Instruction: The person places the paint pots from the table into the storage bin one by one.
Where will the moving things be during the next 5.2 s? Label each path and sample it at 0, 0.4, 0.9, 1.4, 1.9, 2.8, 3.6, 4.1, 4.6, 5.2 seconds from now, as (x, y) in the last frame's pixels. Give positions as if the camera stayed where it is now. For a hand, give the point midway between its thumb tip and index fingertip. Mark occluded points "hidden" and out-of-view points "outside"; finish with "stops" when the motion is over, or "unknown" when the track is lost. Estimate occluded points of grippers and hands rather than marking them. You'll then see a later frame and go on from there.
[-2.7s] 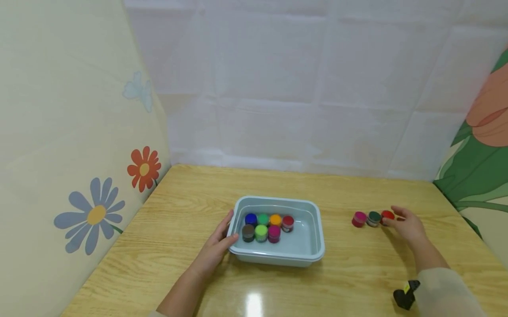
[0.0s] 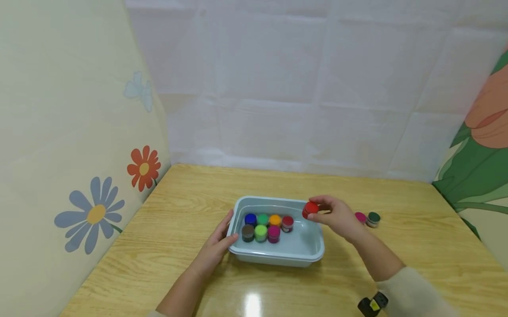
red paint pot: (310, 210) (296, 217) (288, 226) (287, 230) (286, 232) stops
right hand: (291, 206) (275, 213) (268, 224) (267, 230) (266, 232) (271, 226) (309, 201) (346, 200) (356, 208) (354, 213)

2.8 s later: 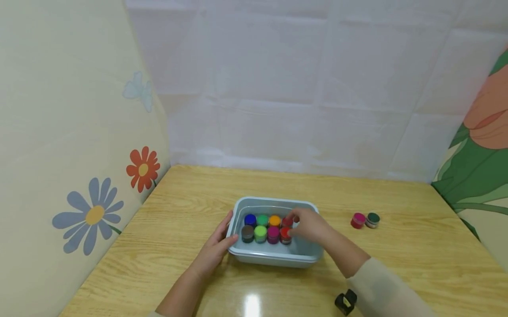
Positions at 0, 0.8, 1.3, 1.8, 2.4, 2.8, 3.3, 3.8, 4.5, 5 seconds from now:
dark green paint pot: (372, 220) (372, 220) (372, 220) (372, 220) (373, 220) (373, 219) (373, 209) (348, 205) (310, 213) (288, 220)
right hand: (270, 227) (309, 202) (346, 200) (355, 209) (353, 214) (355, 212) (352, 204) (328, 201) (290, 208) (267, 217)

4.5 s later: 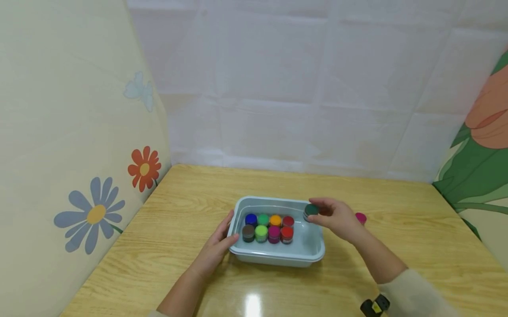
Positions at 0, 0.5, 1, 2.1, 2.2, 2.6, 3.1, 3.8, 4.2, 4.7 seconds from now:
dark green paint pot: (311, 212) (289, 220) (272, 231) (267, 240) stops
right hand: (291, 208) (268, 217) (253, 228) (246, 238) (246, 238) (246, 239) (247, 238) (265, 219) (297, 204) (327, 201)

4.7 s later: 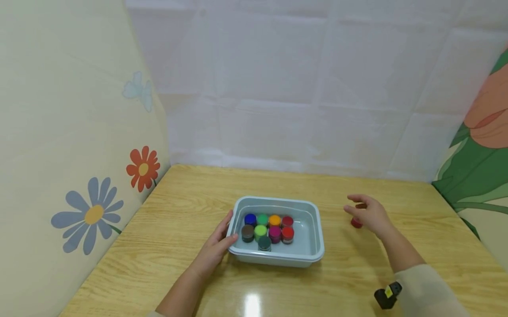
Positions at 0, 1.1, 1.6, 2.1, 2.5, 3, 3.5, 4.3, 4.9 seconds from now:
magenta paint pot: (357, 221) (359, 220) (357, 215) (349, 204) (332, 204) (305, 212) (285, 230) (278, 239) (279, 242)
right hand: (327, 201) (339, 214) (337, 209) (327, 199) (312, 198) (284, 208) (265, 226) (259, 237) (257, 240)

